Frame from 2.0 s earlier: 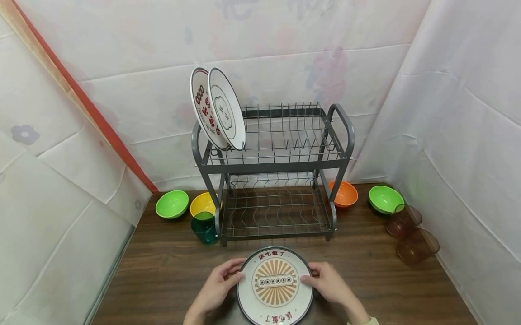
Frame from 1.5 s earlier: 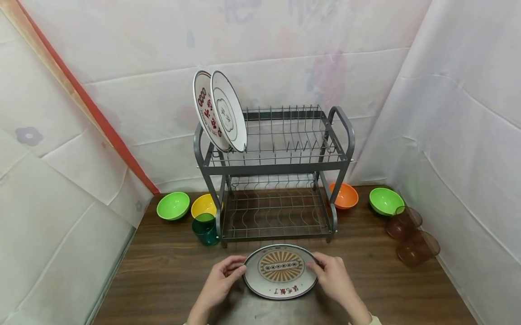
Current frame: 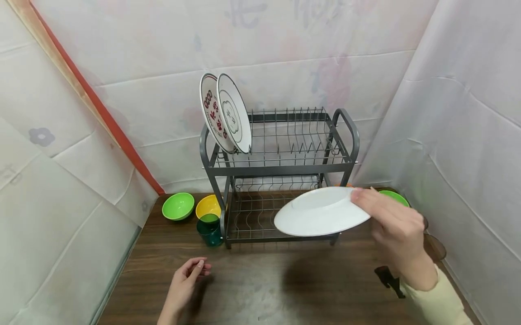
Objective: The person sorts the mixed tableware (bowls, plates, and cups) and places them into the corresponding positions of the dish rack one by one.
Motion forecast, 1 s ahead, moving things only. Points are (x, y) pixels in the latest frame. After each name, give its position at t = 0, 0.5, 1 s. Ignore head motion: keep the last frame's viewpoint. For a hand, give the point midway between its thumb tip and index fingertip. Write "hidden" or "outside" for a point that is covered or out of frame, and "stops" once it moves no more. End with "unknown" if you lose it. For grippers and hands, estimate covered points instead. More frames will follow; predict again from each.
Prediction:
white plate with orange sunburst pattern: (323, 211) (330, 178) hidden
right hand: (358, 198) (356, 165) unknown

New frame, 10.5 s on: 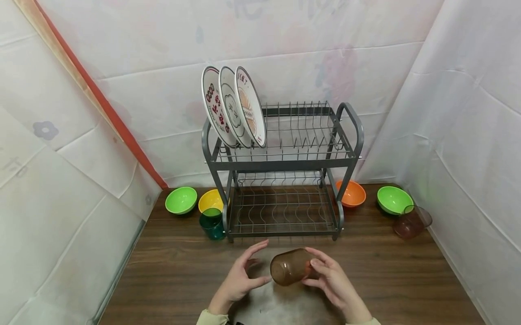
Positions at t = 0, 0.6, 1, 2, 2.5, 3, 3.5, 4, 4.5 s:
translucent brown cup: (291, 267) (277, 265) (275, 262) (263, 236) (255, 212) (254, 193) (255, 182) (251, 177) (251, 175)
left hand: (261, 262) (271, 264) (267, 261) (253, 230) (249, 209) (248, 190) (247, 179) (243, 173) (242, 169)
right hand: (302, 255) (282, 260) (276, 264) (277, 265) (281, 266) (287, 268) stops

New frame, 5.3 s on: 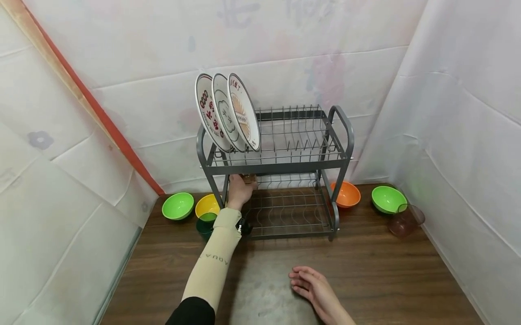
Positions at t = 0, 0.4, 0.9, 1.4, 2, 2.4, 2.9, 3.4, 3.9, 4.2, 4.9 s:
translucent pink cup: (406, 221) (406, 221) (406, 221) (406, 221) (406, 221) (406, 221) (406, 219) (406, 220) (407, 222) (398, 230) (366, 236)
left hand: (238, 174) (240, 173) (263, 196) (272, 228) (265, 254) (257, 262) (234, 260) (230, 263) (248, 266) (253, 267) (235, 255)
right hand: (288, 271) (290, 270) (302, 261) (332, 247) (375, 230) (397, 225) (397, 223) (399, 221) (398, 223) (396, 227) (377, 233)

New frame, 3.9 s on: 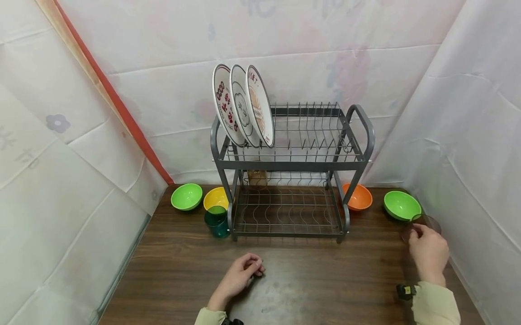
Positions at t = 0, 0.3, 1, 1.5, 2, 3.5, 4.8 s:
translucent pink cup: (421, 230) (411, 238) (377, 242) (362, 247) (335, 252) (290, 260) (291, 242)
left hand: (254, 262) (259, 263) (241, 250) (232, 243) (255, 248) (288, 258) (291, 240)
right hand: (411, 230) (409, 234) (389, 240) (375, 244) (349, 245) (291, 257) (290, 261)

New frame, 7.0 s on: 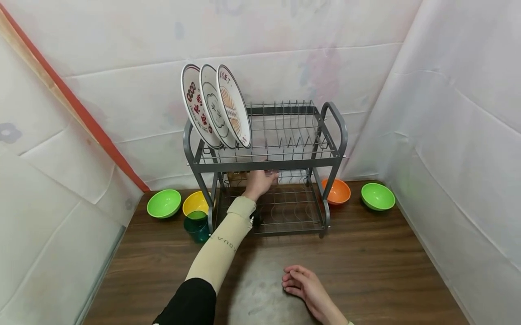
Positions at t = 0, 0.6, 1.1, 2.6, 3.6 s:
left hand: (266, 165) (264, 165) (265, 183) (203, 242) (192, 235)
right hand: (280, 272) (281, 270) (286, 266) (314, 249) (314, 249)

